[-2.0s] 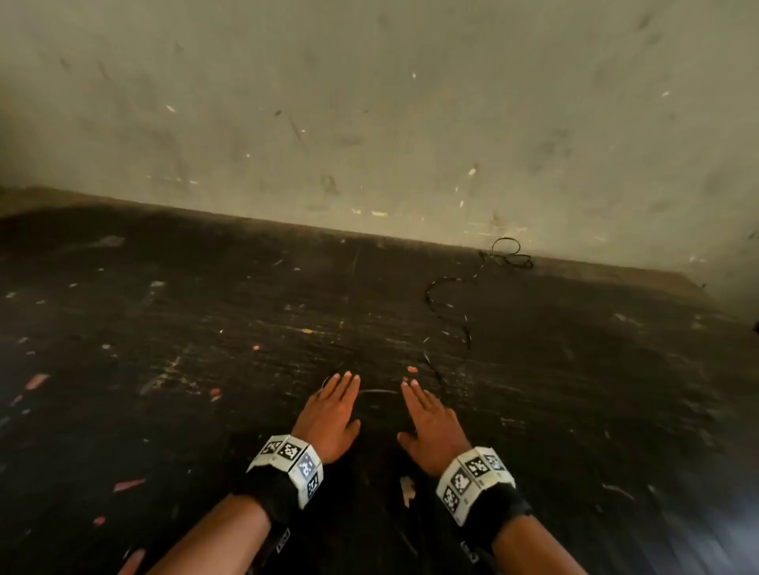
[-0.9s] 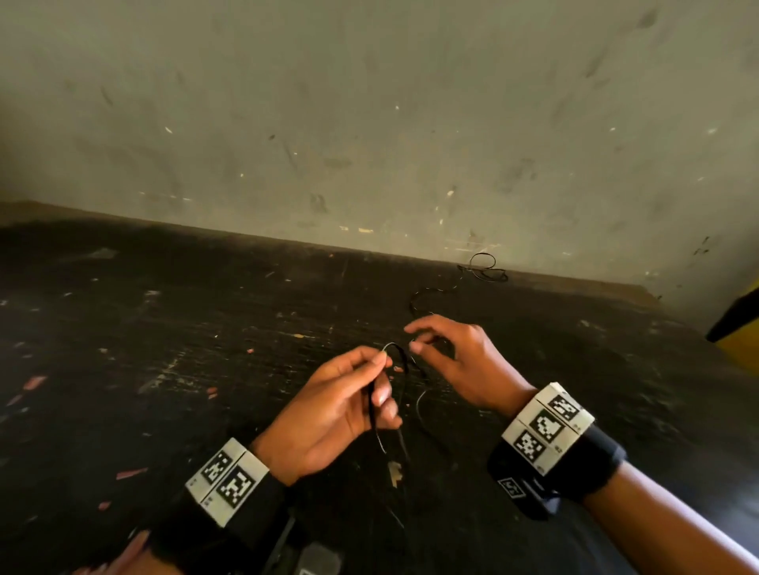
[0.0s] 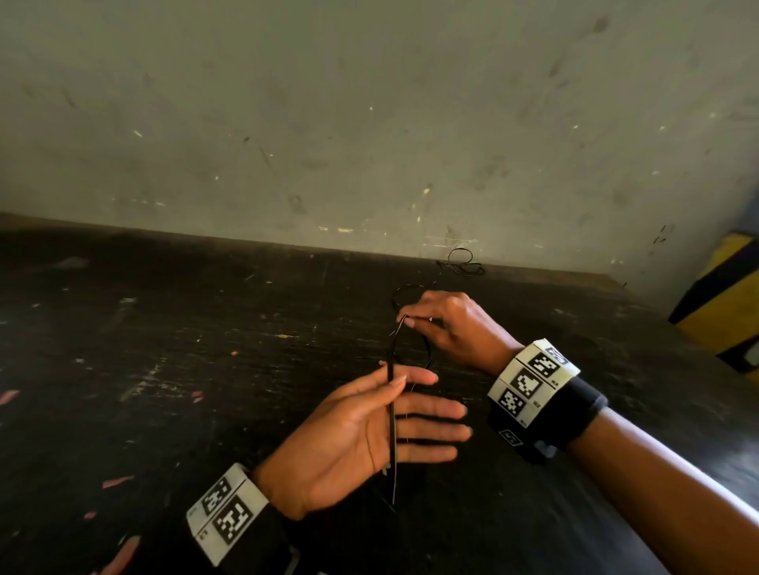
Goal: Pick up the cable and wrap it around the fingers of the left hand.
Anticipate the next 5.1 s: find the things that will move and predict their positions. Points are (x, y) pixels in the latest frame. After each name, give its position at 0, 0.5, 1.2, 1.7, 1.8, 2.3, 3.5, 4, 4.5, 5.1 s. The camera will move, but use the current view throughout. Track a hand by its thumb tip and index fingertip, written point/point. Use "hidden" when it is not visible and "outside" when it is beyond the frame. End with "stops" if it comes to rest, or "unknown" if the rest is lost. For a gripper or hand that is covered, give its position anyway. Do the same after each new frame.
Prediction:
black cable: (396, 336) (401, 328) (404, 366) (406, 367) (408, 360) (409, 368) (386, 410) (375, 407) (340, 351) (368, 402)
left hand: (408, 379)/(445, 382) (413, 375)/(447, 357) (360, 338)/(362, 298) (404, 387)/(420, 351) (417, 398)/(434, 361) (425, 392)/(443, 343) (402, 378)/(411, 344) (392, 339)/(412, 302) (339, 292)/(336, 265) (389, 358)/(398, 328)
right hand: (407, 319)/(396, 318) (417, 320)/(411, 319) (398, 458)/(375, 449) (419, 333)/(418, 330) (414, 315)/(421, 308) (412, 308)/(426, 313) (400, 344)/(408, 330) (409, 322)/(417, 336) (353, 431)/(338, 424) (399, 323)/(405, 318)

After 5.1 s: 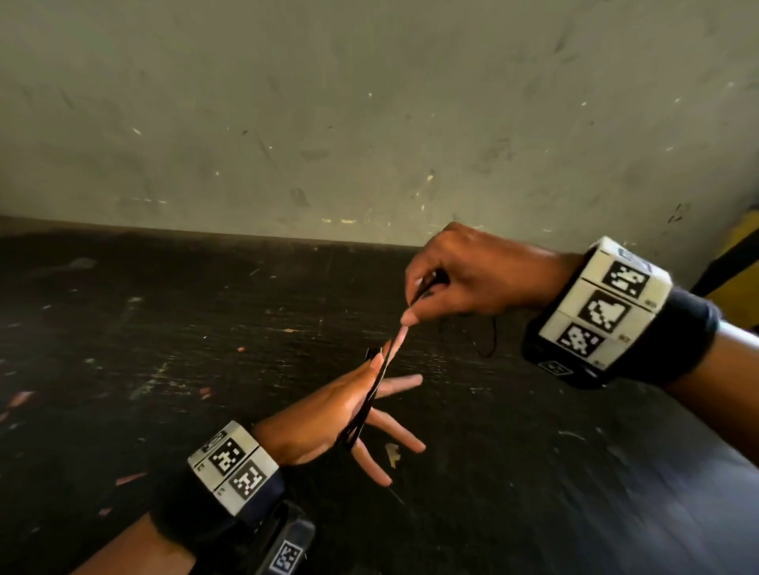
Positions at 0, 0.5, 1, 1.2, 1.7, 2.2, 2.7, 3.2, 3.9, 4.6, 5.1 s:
black cable: (370, 397) (355, 388) (332, 337) (327, 336) (356, 387) (354, 369) (326, 315) (352, 387) (352, 355) (330, 328) (366, 372)
left hand: (389, 353)/(399, 321) (364, 326)/(399, 300) (320, 274)/(342, 247) (313, 277)/(326, 250) (365, 328)/(384, 306) (356, 304)/(410, 280) (315, 256)/(330, 230) (364, 332)/(378, 305) (355, 288)/(407, 266) (328, 269)/(337, 244) (384, 320)/(404, 300)
right hand: (398, 317)/(405, 312) (391, 307)/(393, 316) (350, 406)/(323, 405) (349, 433)/(327, 415) (382, 324)/(384, 317) (389, 288)/(393, 303) (340, 421)/(321, 406) (401, 355)/(382, 341) (387, 299)/(391, 310) (358, 383)/(357, 391) (396, 275)/(420, 262)

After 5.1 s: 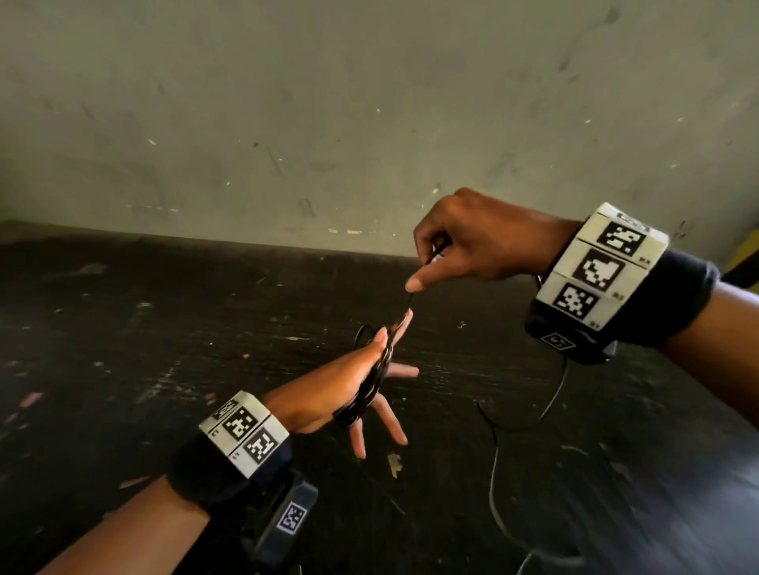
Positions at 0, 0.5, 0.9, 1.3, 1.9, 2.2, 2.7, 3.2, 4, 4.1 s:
black cable: (371, 379) (377, 350) (377, 300) (365, 318) (389, 374) (376, 323) (348, 302) (347, 333) (358, 321) (347, 304)
left hand: (389, 329)/(409, 310) (382, 289)/(429, 266) (366, 239)/(393, 218) (363, 263)/(372, 241) (404, 311)/(447, 294) (372, 257)/(420, 230) (339, 248)/(363, 227) (351, 281)/(365, 258) (355, 259)/(407, 236) (336, 242)/(380, 217)
right hand: (402, 286)/(425, 274) (413, 289)/(427, 309) (374, 366)/(369, 383) (401, 363)/(400, 367) (426, 255)/(441, 256) (413, 292)/(414, 311) (355, 388)/(345, 392) (397, 350)/(388, 348) (395, 321)/(392, 327) (375, 348)/(365, 349)

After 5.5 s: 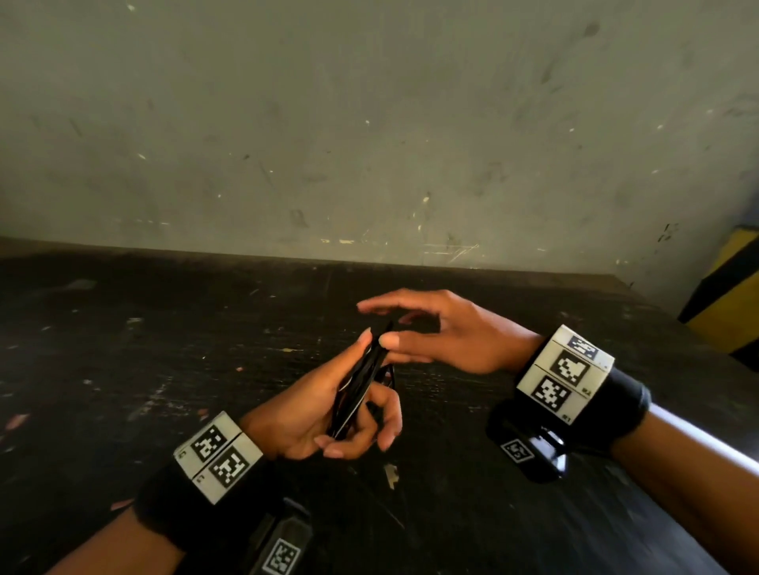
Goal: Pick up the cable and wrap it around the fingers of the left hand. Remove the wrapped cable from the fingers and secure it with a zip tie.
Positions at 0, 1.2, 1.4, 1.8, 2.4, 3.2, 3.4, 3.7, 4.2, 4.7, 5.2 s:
black cable: (359, 382) (318, 526) outside outside outside (366, 532) (370, 523) (358, 502) (357, 498) (363, 493) (379, 496)
black cable tie strap: hidden hidden hidden hidden (299, 532) (388, 470) (392, 467) (412, 438) (360, 451) (357, 438) (367, 428)
left hand: (366, 333)/(421, 406) (314, 459)/(311, 508) (289, 518)/outside outside (280, 559)/(278, 573) (358, 471)/(353, 489) (365, 458)/(363, 475) (349, 438)/(346, 455) (349, 426)/(350, 434) (357, 425)/(361, 436) (366, 434)/(369, 450)
right hand: (385, 338)/(361, 308) (328, 500)/(336, 496) (311, 553)/(317, 545) outside (309, 542)/(300, 540) (398, 496)/(387, 466) (396, 482)/(387, 469) (394, 467)/(402, 452) (372, 477)/(365, 466) (369, 468)/(360, 456) (370, 438)/(369, 427)

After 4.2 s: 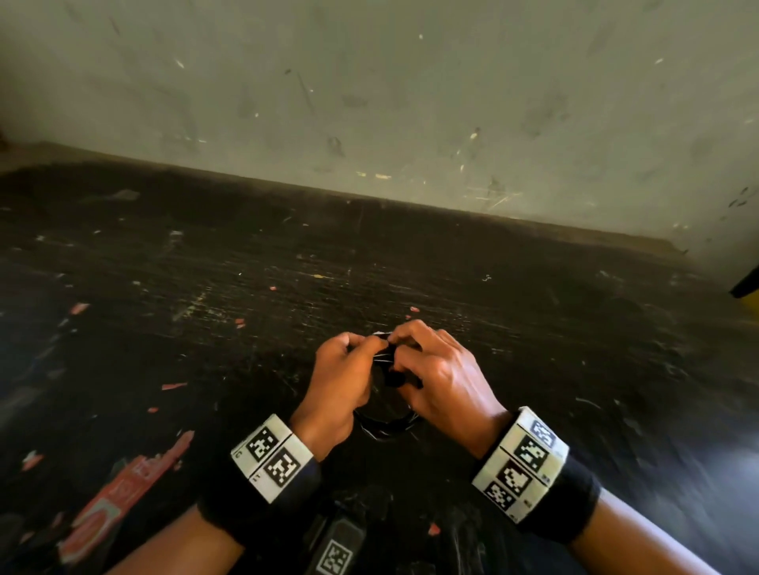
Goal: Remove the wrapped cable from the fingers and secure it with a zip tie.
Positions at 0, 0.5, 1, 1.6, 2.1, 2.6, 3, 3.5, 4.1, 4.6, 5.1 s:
black cable: (385, 401) (392, 397) (407, 400) (411, 403) (415, 395) (417, 386) (398, 386) (415, 367) (402, 396) (261, 470) (248, 529)
black cable tie strap: (391, 362) (390, 349) (401, 340) (413, 344) (432, 353) (437, 344) (425, 348) (453, 373) (432, 432) (276, 517) hidden
left hand: (382, 338)/(383, 346) (390, 338)/(394, 348) (399, 346)/(401, 361) (419, 353)/(408, 370) (408, 340)/(413, 362) (401, 333)/(411, 361) (396, 329)/(400, 357) (398, 364)/(406, 366) (388, 343)/(398, 370) (244, 421)/(250, 436) (218, 475)/(231, 480)
right hand: (401, 385)/(396, 374) (399, 377)/(392, 366) (404, 349)/(404, 339) (414, 345)/(407, 333) (433, 345)/(434, 375) (439, 334)/(435, 358) (427, 335)/(415, 343) (444, 352)/(437, 350) (427, 356)/(408, 347) (310, 470)/(307, 479) (300, 499)/(291, 480)

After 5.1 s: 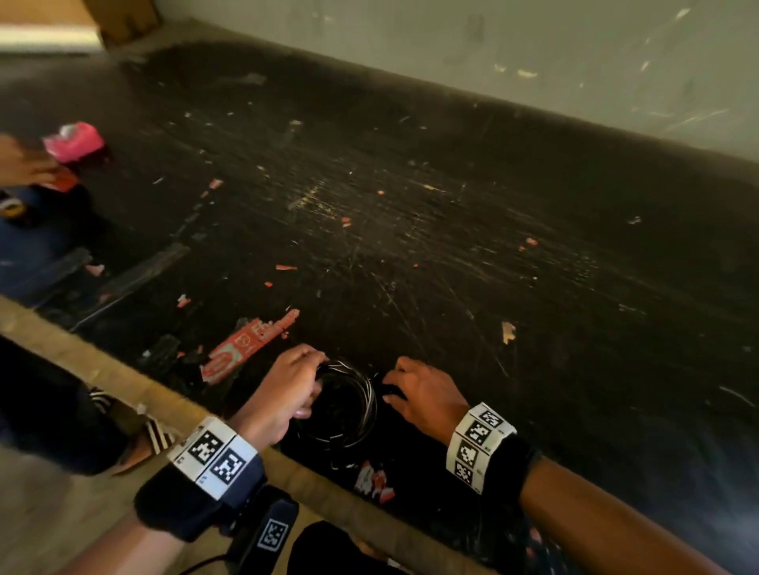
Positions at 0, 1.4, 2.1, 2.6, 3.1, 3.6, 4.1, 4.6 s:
black cable: (338, 403) (589, 415) (612, 423) (659, 418) (662, 431) (646, 430) (669, 407) (637, 436)
black cable tie strap: hidden (588, 470) (632, 478) (665, 467) (653, 481) (605, 459) (616, 419) (593, 423)
black cable tie strap: (385, 388) (634, 426) (626, 386) (667, 355) (680, 365) (689, 386) (737, 402) (687, 448)
left hand: (318, 353)/(329, 360) (604, 329)/(588, 331) (619, 352)/(623, 375) (659, 355)/(652, 382) (677, 369)/(662, 394) (662, 361)/(647, 395) (654, 396)/(634, 392) (581, 422)/(592, 414)
right hand: (384, 394)/(377, 375) (614, 440)/(624, 433) (633, 410)/(610, 389) (680, 367)/(669, 354) (681, 366)/(695, 340) (705, 373)/(685, 381) (744, 401)/(734, 390) (688, 457)/(689, 452)

